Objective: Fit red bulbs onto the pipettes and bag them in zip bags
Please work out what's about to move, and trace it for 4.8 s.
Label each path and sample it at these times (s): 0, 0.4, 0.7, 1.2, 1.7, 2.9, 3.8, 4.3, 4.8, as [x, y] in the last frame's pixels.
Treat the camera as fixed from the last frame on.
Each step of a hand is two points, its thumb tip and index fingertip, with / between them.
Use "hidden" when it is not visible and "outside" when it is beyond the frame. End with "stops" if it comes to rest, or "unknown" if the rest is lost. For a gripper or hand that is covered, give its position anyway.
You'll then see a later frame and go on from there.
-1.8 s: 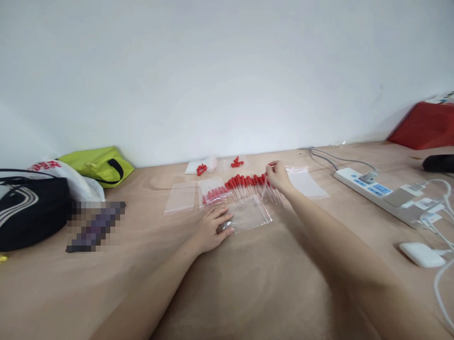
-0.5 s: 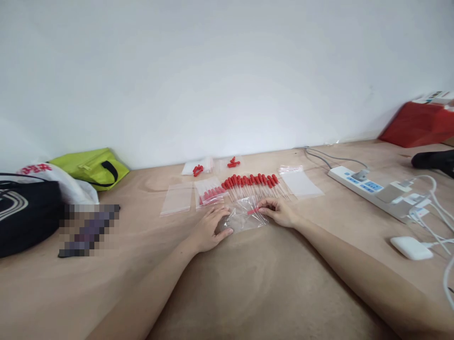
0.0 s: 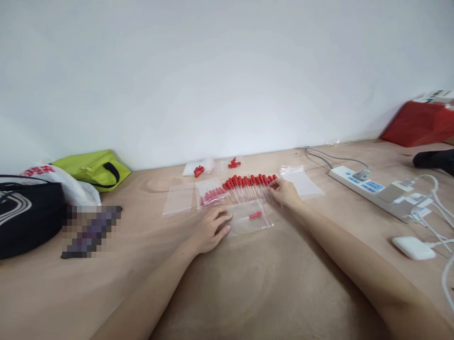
pipette with red bulb: hidden [273, 185] [274, 188] [268, 200] [249, 215] hidden hidden hidden hidden
pipette with red bulb: hidden hidden hidden hidden hidden [277, 187] [266, 203] [250, 214] hidden
right hand: [270, 189]/[268, 189] [267, 189]/[266, 186] [270, 190]/[274, 173] [266, 196]/[271, 194] [259, 211]/[261, 215] [274, 188]/[283, 171] [266, 200]/[271, 196] [259, 209]/[260, 209] [259, 197]/[257, 191]

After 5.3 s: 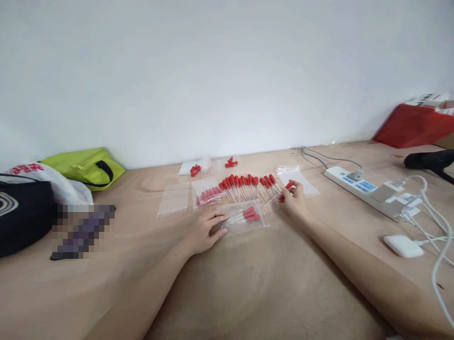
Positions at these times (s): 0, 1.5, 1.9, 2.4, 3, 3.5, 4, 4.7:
pipette with red bulb: [283, 191] [251, 207] [244, 213] hidden hidden hidden hidden hidden
pipette with red bulb: hidden hidden hidden [265, 186] [275, 195] [269, 196] [246, 211] hidden
right hand: [282, 188]/[289, 182] [254, 207]/[258, 205] [251, 208]/[248, 212] [261, 189]/[261, 184] [270, 195]/[278, 179] [269, 191]/[273, 191] [252, 206]/[256, 204] [255, 210]/[256, 204]

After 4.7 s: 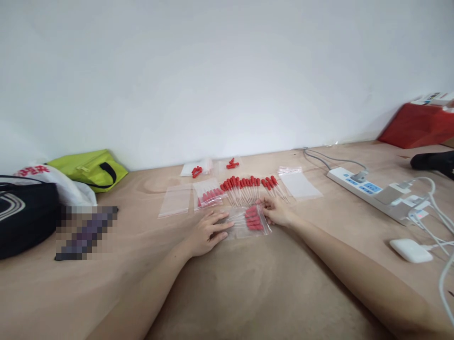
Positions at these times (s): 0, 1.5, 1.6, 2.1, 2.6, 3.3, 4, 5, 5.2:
clear zip bag: [247, 221] [217, 238] [207, 225] [191, 196] stops
clear zip bag: [175, 200] [175, 200] [175, 200] [175, 200] [172, 197] [233, 221] [232, 224] stops
left hand: [225, 233]/[234, 225] [217, 228]/[222, 230] [207, 216]/[211, 216] [198, 188]/[193, 191] [173, 194]/[168, 191] [238, 251]/[240, 237] [245, 239]/[249, 222] [244, 220]/[245, 228] [242, 223]/[244, 229]
right hand: [257, 211]/[257, 205] [250, 227]/[245, 222] [252, 221]/[249, 216] [253, 217]/[251, 213] [253, 217]/[250, 214] [249, 222]/[250, 212] [256, 230]/[250, 225] [252, 235]/[242, 224] [253, 232]/[244, 221]

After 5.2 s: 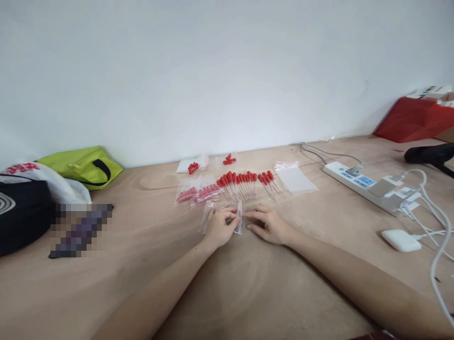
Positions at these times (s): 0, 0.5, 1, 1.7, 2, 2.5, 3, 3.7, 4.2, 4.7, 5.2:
clear zip bag: [223, 216] [225, 217] [225, 216] [229, 221] [232, 220] stops
pipette with red bulb: hidden hidden hidden hidden hidden hidden hidden [273, 181] [268, 194] [251, 211] [238, 219]
left hand: [238, 219]/[240, 224] [246, 220]/[242, 224] [243, 217]/[241, 223] [234, 229]/[237, 211] unknown
right hand: [249, 227]/[240, 216] [252, 219]/[245, 218] [254, 223]/[243, 222] [249, 243]/[238, 225] [252, 245]/[237, 229] [258, 240]/[248, 234] [270, 180]/[275, 174] [271, 181]/[273, 175] [266, 190]/[272, 180] [257, 212]/[256, 208] [254, 209]/[250, 209]

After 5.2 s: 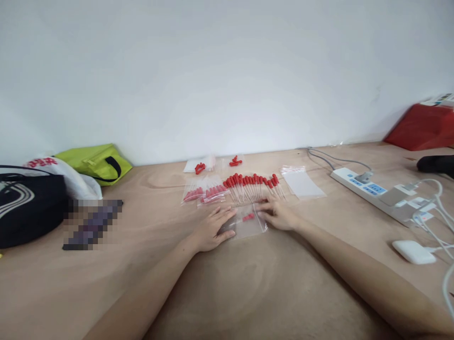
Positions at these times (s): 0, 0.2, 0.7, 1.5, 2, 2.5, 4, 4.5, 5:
pipette with red bulb: hidden [277, 184] [273, 184] [259, 218] [245, 226] hidden hidden hidden hidden
pipette with red bulb: hidden hidden hidden hidden hidden [273, 190] [277, 201] [275, 203] [253, 217]
left hand: [234, 232]/[238, 212] [228, 229]/[233, 219] [224, 235]/[231, 225] [225, 235]/[232, 222] [226, 236]/[234, 225] [226, 236]/[234, 227] [226, 235]/[233, 223] stops
right hand: [260, 211]/[256, 211] [274, 186]/[275, 184] [273, 184]/[277, 172] [266, 218]/[266, 214] [259, 227]/[255, 228] [273, 191]/[274, 191] [276, 197]/[279, 194] [276, 198]/[276, 201] [260, 217]/[260, 214]

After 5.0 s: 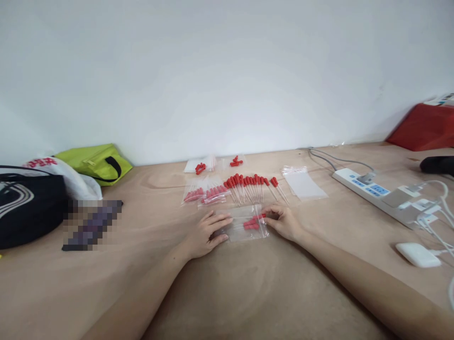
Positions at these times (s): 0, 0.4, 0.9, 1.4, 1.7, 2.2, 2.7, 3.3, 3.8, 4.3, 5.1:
pipette with red bulb: hidden hidden [271, 188] [277, 192] [276, 196] [266, 202] [251, 213] hidden hidden hidden hidden
pipette with red bulb: hidden hidden hidden hidden [277, 187] [277, 187] [277, 187] [277, 187] [275, 186] [276, 194] [254, 208]
right hand: [261, 218]/[261, 215] [256, 215]/[253, 217] [274, 192]/[273, 189] [273, 193]/[273, 179] [271, 198]/[282, 182] [265, 200]/[269, 194] [255, 210]/[258, 209] [275, 193]/[273, 191] [275, 188]/[275, 185] [274, 188]/[279, 176] [255, 205]/[260, 205]

